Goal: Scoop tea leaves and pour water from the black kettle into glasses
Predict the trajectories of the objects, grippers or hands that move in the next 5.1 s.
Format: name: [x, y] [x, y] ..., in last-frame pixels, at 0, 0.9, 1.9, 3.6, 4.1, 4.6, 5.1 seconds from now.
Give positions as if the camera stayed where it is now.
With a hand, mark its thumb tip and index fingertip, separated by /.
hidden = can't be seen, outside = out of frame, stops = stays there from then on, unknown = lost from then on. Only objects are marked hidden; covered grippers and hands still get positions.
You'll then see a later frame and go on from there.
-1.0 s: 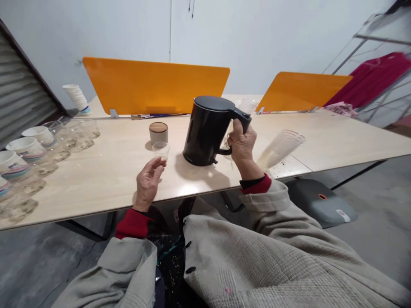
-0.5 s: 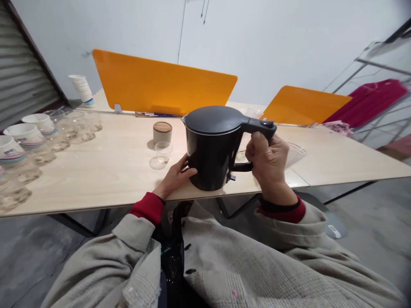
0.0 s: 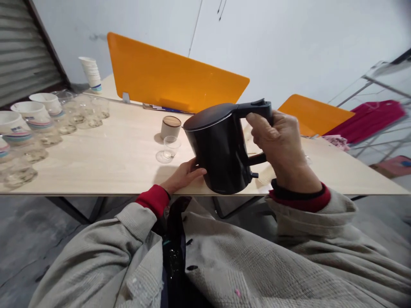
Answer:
black electric kettle: [220, 149] [217, 147] [215, 147] [214, 129] [210, 118] stops
left hand: [209, 171]/[208, 159] [207, 167]/[210, 161] [207, 165]/[211, 165] [205, 162]/[195, 145] [206, 164]/[198, 148] [196, 162]/[193, 155] [174, 154]/[168, 141]
right hand: [245, 117]/[259, 130] [223, 106]/[238, 118] [221, 108]/[231, 120] [250, 101]/[244, 116] [243, 99]/[233, 108] [241, 108]/[239, 110] [183, 145]/[176, 141]

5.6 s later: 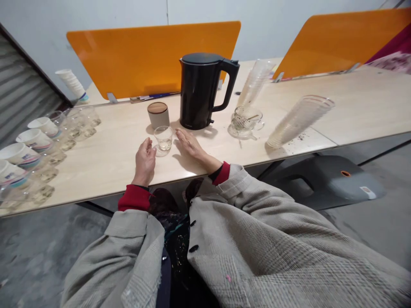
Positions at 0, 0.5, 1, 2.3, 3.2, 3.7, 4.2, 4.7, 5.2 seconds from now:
right hand: [177, 135]/[170, 132] [177, 145]/[178, 136] stops

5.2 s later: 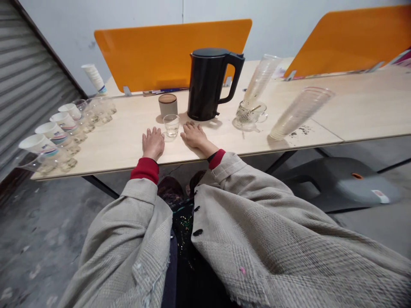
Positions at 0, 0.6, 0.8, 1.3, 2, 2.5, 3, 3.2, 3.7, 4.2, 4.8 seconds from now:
small gold spoon: [254, 109] [254, 109] [254, 109] [254, 109] [254, 109] [256, 103] [258, 95] [230, 92] [173, 120] [173, 122] [221, 88]
right hand: [182, 133]/[183, 126] [182, 133]/[183, 126] [182, 133]/[184, 126] [182, 133]/[184, 127] [182, 133]/[183, 127] [251, 103]/[263, 94] [281, 82]/[264, 92] [264, 72]/[247, 84] [175, 103]/[176, 113] [176, 109]/[175, 116] [245, 75]/[233, 84]

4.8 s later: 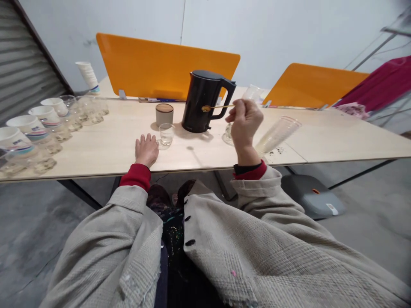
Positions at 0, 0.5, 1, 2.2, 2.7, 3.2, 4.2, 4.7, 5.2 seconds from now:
small gold spoon: [217, 107] [234, 120] [247, 130] stops
right hand: [238, 99]/[228, 105] [246, 120]/[240, 123] [200, 130]/[202, 123] [172, 147]/[175, 138] stops

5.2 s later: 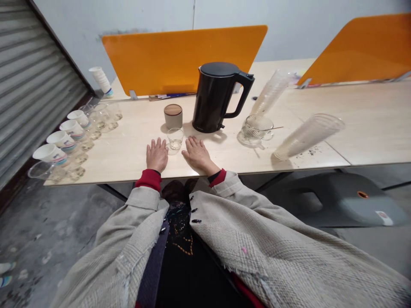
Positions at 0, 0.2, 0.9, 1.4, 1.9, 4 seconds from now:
clear plastic cup: [175, 139] [175, 139] [175, 139] [175, 139] [174, 144] [107, 131]

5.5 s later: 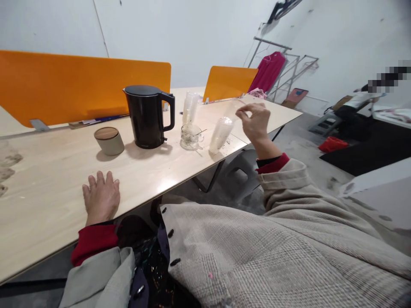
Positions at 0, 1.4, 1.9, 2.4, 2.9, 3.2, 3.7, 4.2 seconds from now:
clear plastic cup: [235, 110] [116, 161] stops
gray ceramic tea canister: [110, 143] [112, 145] [116, 139] [134, 171] [129, 183] stops
round wooden lid: [106, 133] [109, 136] [113, 130] [132, 161] [126, 173] [124, 175] [143, 153] [166, 162]
left hand: [116, 179]/[111, 174] [117, 183]/[113, 175] [118, 184]/[113, 175] [103, 179]/[105, 174] [105, 176]/[121, 169] [137, 190]/[121, 164] stops
right hand: [239, 112]/[235, 114] [103, 138]/[109, 125] [104, 136]/[109, 125] [124, 172]/[125, 149] [117, 186]/[120, 163] [113, 188]/[117, 165] [135, 161]/[139, 144] [174, 152]/[182, 143]

